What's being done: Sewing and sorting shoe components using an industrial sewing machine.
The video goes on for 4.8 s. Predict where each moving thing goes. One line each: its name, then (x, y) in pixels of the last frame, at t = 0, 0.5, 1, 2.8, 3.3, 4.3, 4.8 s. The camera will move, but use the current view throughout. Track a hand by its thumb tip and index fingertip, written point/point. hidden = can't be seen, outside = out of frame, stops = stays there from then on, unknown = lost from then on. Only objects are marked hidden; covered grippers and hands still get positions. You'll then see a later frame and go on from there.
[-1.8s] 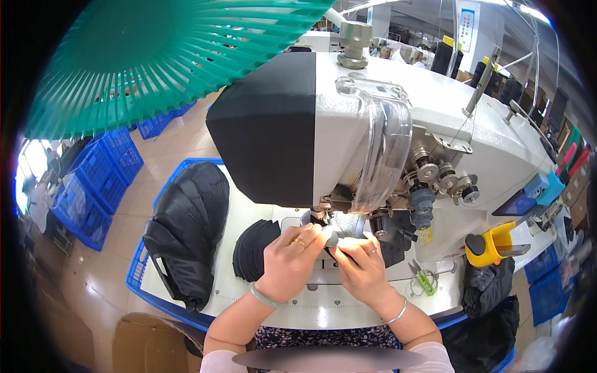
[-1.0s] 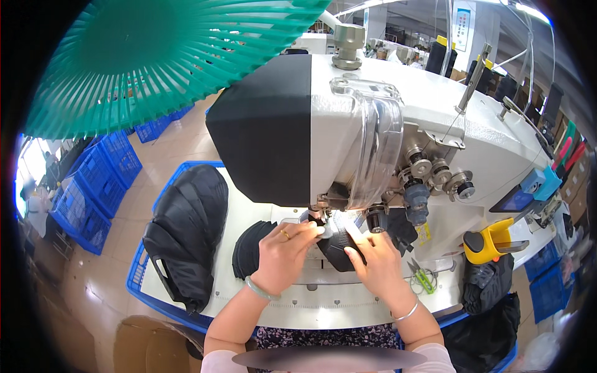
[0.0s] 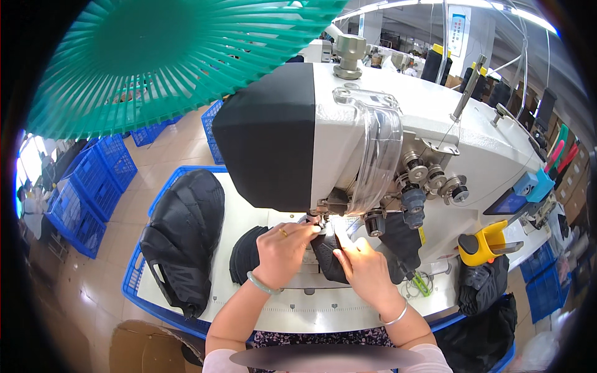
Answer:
black shoe upper: (356, 238) (354, 238) (357, 238) (341, 245) (347, 243) (332, 230) (329, 225)
left hand: (304, 239)/(311, 232) (303, 244)/(319, 234) (308, 237)/(313, 229) (306, 238)/(314, 230) (306, 239)/(312, 234) (310, 250)/(321, 235) (311, 245)/(319, 232)
right hand: (335, 255)/(337, 225) (331, 259)/(336, 228) (331, 255)/(337, 231) (345, 230)/(351, 231) (343, 221)/(343, 221) (349, 247)/(338, 228) (349, 238)/(338, 218)

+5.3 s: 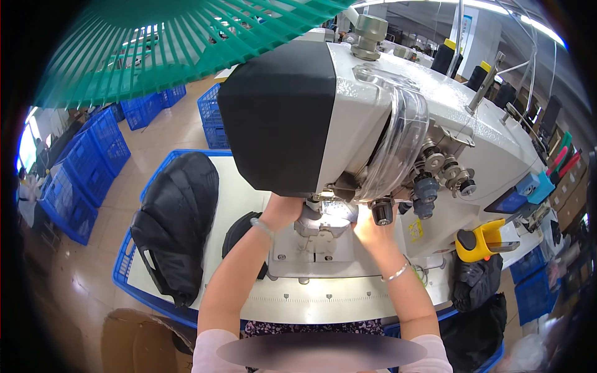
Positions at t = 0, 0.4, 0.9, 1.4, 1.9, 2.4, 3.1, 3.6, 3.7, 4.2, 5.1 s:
black shoe upper: (334, 213) (218, 180) (313, 292) (319, 290) (309, 290) (286, 290) (164, 263) (181, 250) (184, 246) (177, 266) hidden
stack of black shoe uppers: (176, 226) (176, 226) (176, 226) (176, 226) (176, 226) (176, 226) (182, 222) (189, 212) (190, 212) (163, 228) outside
left hand: (303, 189)/(306, 176) (202, 157)/(200, 151) (312, 259)/(312, 266) (317, 252)/(323, 261) (302, 251)/(311, 256) (283, 275)/(273, 253) (158, 257)/(136, 232) (186, 246)/(152, 226) (189, 250)/(154, 225) (173, 267)/(132, 228) outside
right hand: (351, 215)/(354, 200) (343, 240)/(335, 225) (329, 266)/(314, 263) (342, 240)/(340, 266) (327, 238)/(331, 258) (304, 236)/(311, 256) (222, 172)/(230, 171) (227, 156)/(224, 170) (225, 156)/(219, 172) (190, 165)/(189, 176) (175, 369)/(165, 361)

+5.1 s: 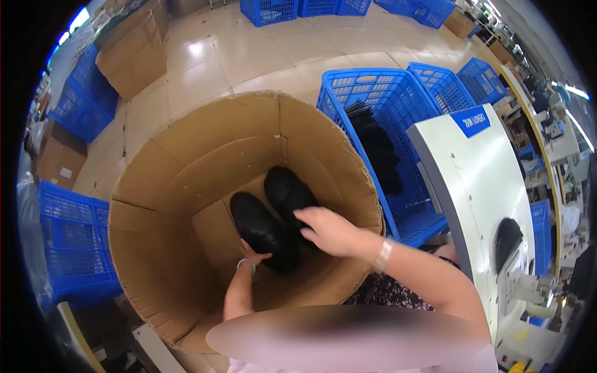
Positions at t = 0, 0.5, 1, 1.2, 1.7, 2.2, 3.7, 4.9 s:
stack of black shoe uppers: (261, 229) (271, 226) (278, 234) stops
fanned stack of black crescent pieces: (507, 242) (507, 242) (507, 242) (507, 242) (497, 243) (497, 251) (506, 251) (500, 253)
left hand: (269, 254)/(238, 233) (281, 237)/(262, 227) (406, 149)/(394, 120) (484, 214)/(503, 193) (496, 247)/(503, 205) (492, 255)/(509, 227) (509, 264)/(516, 231) (502, 266)/(522, 245)
right hand: (306, 231)/(301, 209) (463, 250)/(459, 231) (486, 295)/(498, 277) (479, 316)/(496, 301) (469, 312)/(487, 300) (470, 308)/(482, 301) (459, 315)/(490, 290) (453, 315)/(483, 293)

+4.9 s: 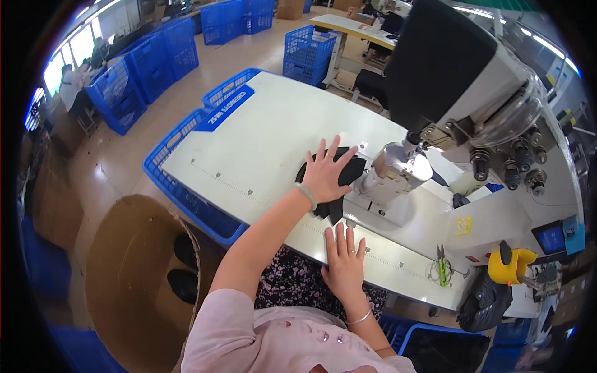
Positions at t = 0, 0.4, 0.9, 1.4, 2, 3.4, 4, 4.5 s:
left hand: (348, 188)/(354, 153) (344, 188)/(360, 161) (341, 177)/(339, 153) (229, 240)/(224, 222) (227, 276)/(216, 266) (235, 221)/(226, 213) (237, 233)/(229, 221) (239, 242)/(234, 228)
right hand: (327, 268)/(331, 231) (326, 269)/(329, 231) (331, 267)/(333, 228) (335, 262)/(336, 224) (338, 261)/(336, 224) unknown

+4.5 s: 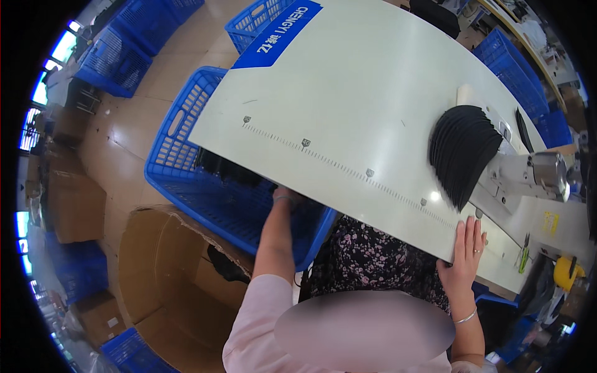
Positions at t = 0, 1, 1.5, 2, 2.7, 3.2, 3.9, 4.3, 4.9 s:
bundle of black curved strips: hidden (368, 157) (374, 148) (352, 151) (358, 160) (348, 147) (369, 236) (382, 259) (391, 277)
left hand: (293, 194)/(285, 178) (330, 169)/(343, 122) (333, 166)/(355, 94) (316, 165)/(325, 103) (344, 174)/(356, 129) (336, 169)/(332, 119) (370, 293)/(387, 248) (385, 306)/(397, 272) (388, 319)/(404, 279)
right hand: (446, 256)/(458, 221) (386, 203)/(428, 139) (385, 146)/(392, 123) (384, 163)/(396, 153) (353, 174)/(363, 119) (351, 166)/(367, 114) (415, 249)/(425, 226) (403, 293)/(411, 264) (415, 293)/(432, 274)

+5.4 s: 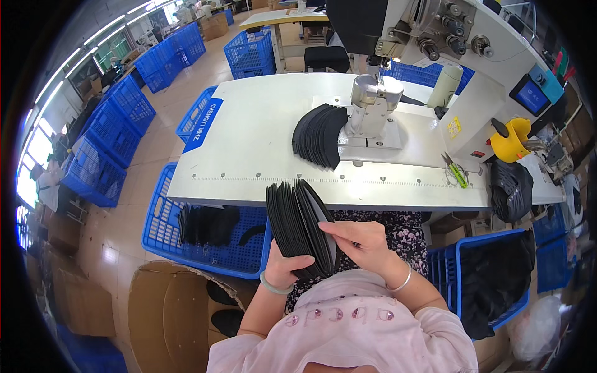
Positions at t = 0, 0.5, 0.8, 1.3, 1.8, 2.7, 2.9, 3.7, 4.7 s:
bundle of black curved strips: (300, 228) (305, 229) (308, 229) (311, 229) (313, 229) (316, 230) (315, 228) stops
left hand: (310, 262)/(312, 223) (315, 265)/(318, 228) (321, 264)/(319, 230) (324, 266)/(323, 231) (331, 266)/(327, 235) stops
right hand: (336, 235)/(322, 224) (340, 239)/(331, 229) (333, 247)/(336, 230) (342, 247)/(321, 238) (330, 249)/(336, 238) (327, 251)/(331, 236) (330, 251)/(328, 236) (331, 248)/(319, 239) (329, 251)/(308, 241)

